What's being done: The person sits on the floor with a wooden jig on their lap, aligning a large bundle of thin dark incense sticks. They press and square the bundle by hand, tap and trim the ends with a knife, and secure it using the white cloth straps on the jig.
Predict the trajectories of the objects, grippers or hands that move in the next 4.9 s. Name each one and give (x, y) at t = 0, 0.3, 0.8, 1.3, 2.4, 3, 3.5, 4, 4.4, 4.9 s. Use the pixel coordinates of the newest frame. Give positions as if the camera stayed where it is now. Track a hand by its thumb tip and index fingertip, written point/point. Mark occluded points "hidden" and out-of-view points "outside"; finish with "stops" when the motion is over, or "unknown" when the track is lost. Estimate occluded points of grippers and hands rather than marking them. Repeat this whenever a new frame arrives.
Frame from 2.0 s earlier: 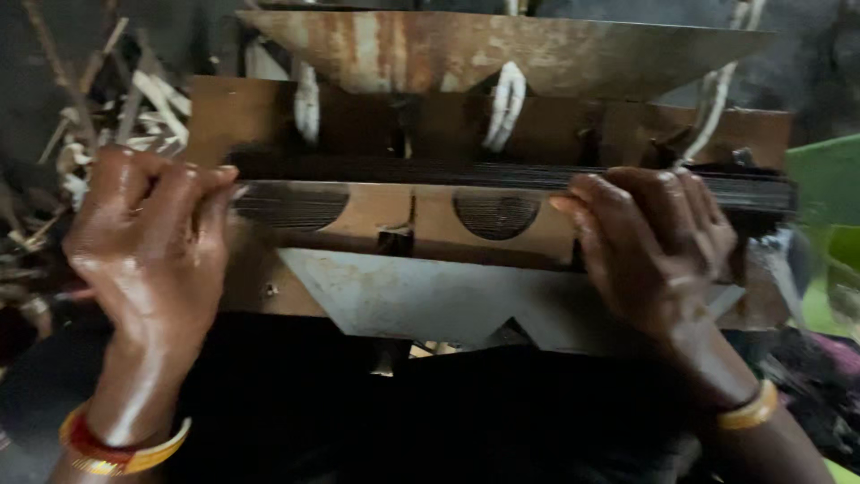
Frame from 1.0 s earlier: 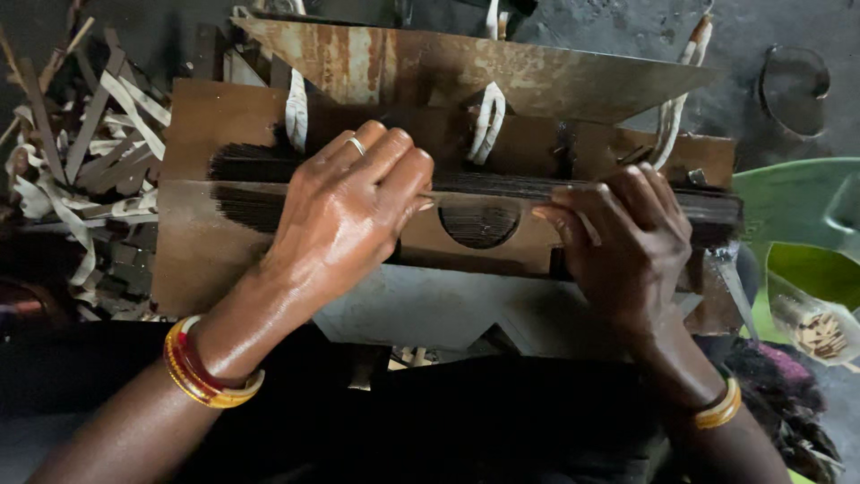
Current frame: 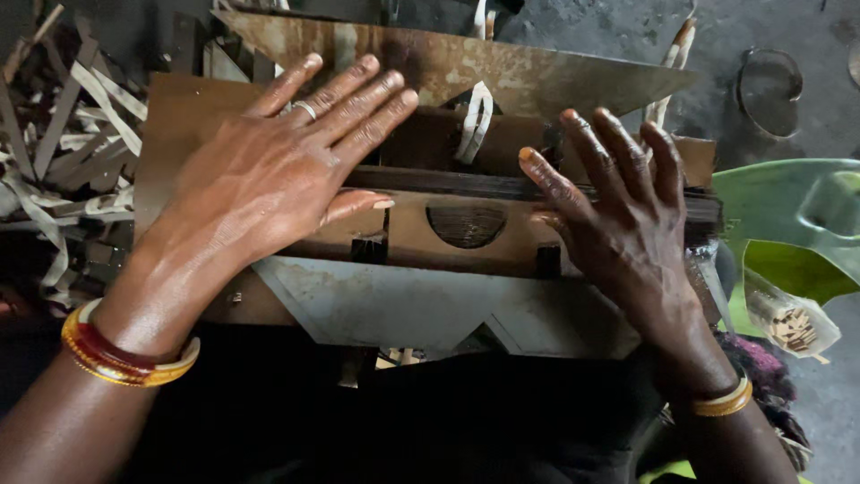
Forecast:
thin grey notched metal sheet: (477, 301) (477, 301) (477, 301) (477, 301) (473, 296) (494, 304) (499, 226) (495, 225) (456, 210) (454, 207)
left hand: (386, 207)/(399, 90) (403, 211)/(417, 86) (413, 215)/(431, 87) (422, 219)/(427, 87) (456, 338)/(447, 254) (398, 299)/(442, 279) (423, 215)/(498, 218) (453, 207)/(531, 201) (451, 190)/(454, 191) (454, 200)/(446, 220)
right hand: (531, 216)/(525, 151) (544, 221)/(536, 160) (548, 216)/(537, 156) (547, 222)/(542, 171) (496, 320)/(525, 254) (518, 320)/(538, 276) (755, 236)/(738, 218) (765, 232)/(744, 228) (744, 237)/(720, 207) (736, 243)/(714, 211)

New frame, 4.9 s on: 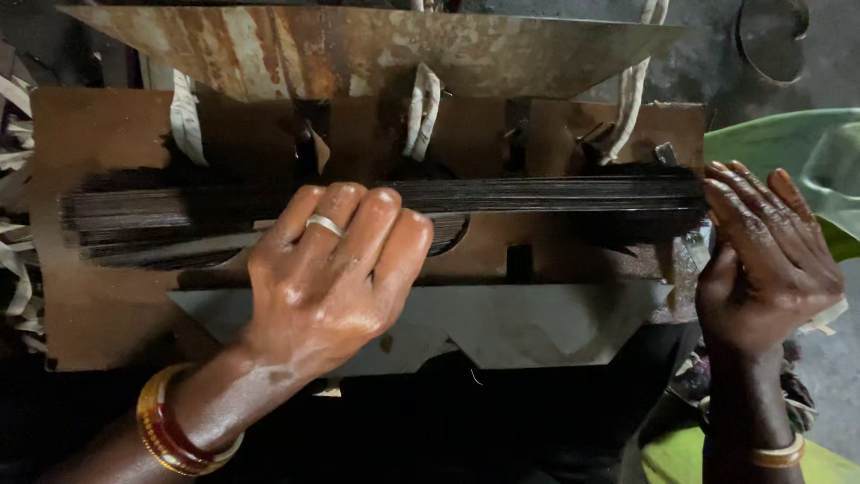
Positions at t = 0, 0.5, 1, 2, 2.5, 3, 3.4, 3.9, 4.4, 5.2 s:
thin grey notched metal sheet: (396, 218) (404, 223) (418, 235) (419, 196) (416, 200) (416, 203) (414, 205) (414, 192) hidden hidden
thin grey notched metal sheet: (441, 312) (441, 312) (441, 312) (441, 312) (441, 312) (441, 312) (441, 312) (441, 312) (447, 296) (442, 289)
left hand: (401, 206)/(392, 231) (395, 210)/(389, 219) (414, 200)/(409, 200) (401, 202)/(399, 88) (389, 208)/(391, 91) (384, 210)/(380, 98) (374, 223)/(367, 102) (372, 220)/(369, 111) (434, 342)/(405, 258) (440, 353)/(418, 242)
right hand: (733, 219)/(708, 185) (725, 210)/(699, 174) (728, 220)/(693, 170) (577, 192)/(551, 146) (573, 195)/(539, 152) (563, 191)/(525, 157) (557, 205)/(525, 163) (560, 203)/(534, 146) (487, 333)/(495, 254) (484, 338)/(490, 251)

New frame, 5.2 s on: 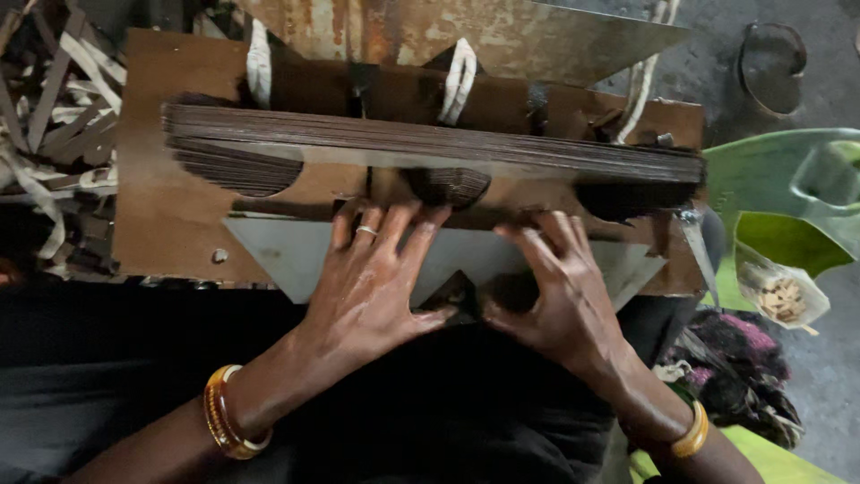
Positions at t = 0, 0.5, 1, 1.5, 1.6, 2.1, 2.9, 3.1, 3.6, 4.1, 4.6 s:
thin grey notched metal sheet: (457, 253) (466, 268) (415, 179) (431, 166) (433, 164) (438, 165) (440, 164) (441, 164) (439, 165) (446, 160) hidden
left hand: (449, 315)/(439, 208) (407, 272)/(427, 244) (132, 146)/(142, 136) (129, 127)/(118, 131) (124, 119)/(118, 130) (189, 167)/(168, 129) (331, 164)/(360, 65) (355, 169)/(384, 76) (384, 170)/(412, 55) (377, 169)/(403, 56) (447, 304)/(433, 221)
right hand: (490, 307)/(503, 225) (578, 314)/(572, 269) (540, 235)/(538, 208) (518, 210)/(509, 173) (507, 203)/(507, 172) (517, 188)/(532, 169) (516, 187)/(509, 110) (525, 187)/(508, 122) (541, 187)/(526, 127) (531, 181)/(525, 111) (497, 294)/(507, 224)

